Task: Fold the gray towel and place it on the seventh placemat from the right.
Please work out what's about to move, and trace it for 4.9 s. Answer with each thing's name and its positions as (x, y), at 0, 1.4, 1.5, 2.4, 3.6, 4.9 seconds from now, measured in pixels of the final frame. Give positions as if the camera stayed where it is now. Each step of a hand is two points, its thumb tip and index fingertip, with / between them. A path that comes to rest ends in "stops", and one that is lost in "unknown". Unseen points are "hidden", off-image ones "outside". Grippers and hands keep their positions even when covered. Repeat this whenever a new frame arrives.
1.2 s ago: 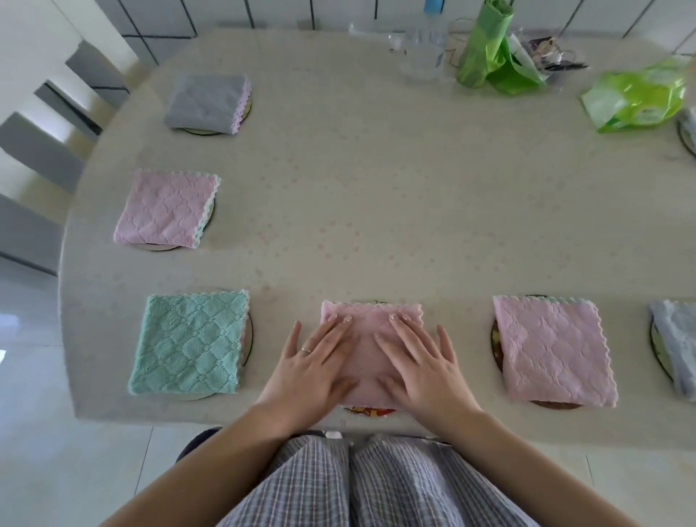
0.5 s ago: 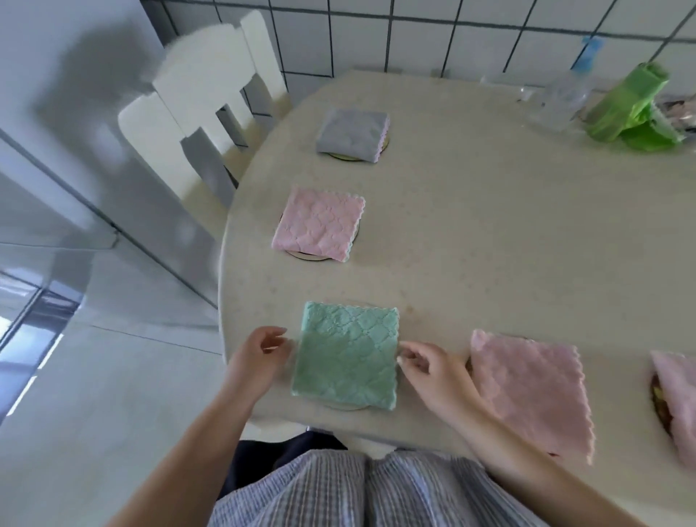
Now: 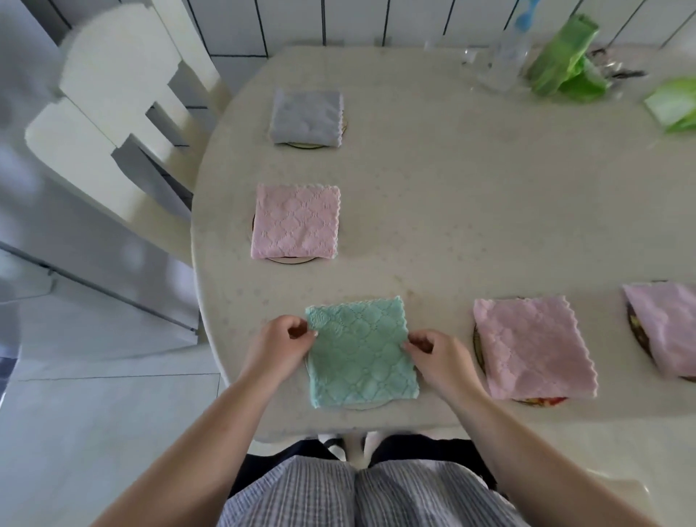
left hand: (316, 330)/(312, 328) (200, 240)/(212, 211) (204, 232)/(217, 205) (275, 190)/(274, 189) (279, 202)/(296, 196) (282, 99)/(280, 89)
right hand: (405, 341)/(403, 338) (250, 267)/(253, 256) (246, 263)/(252, 254) (287, 248)/(276, 253) (287, 231)/(298, 230) (337, 113)/(345, 110)

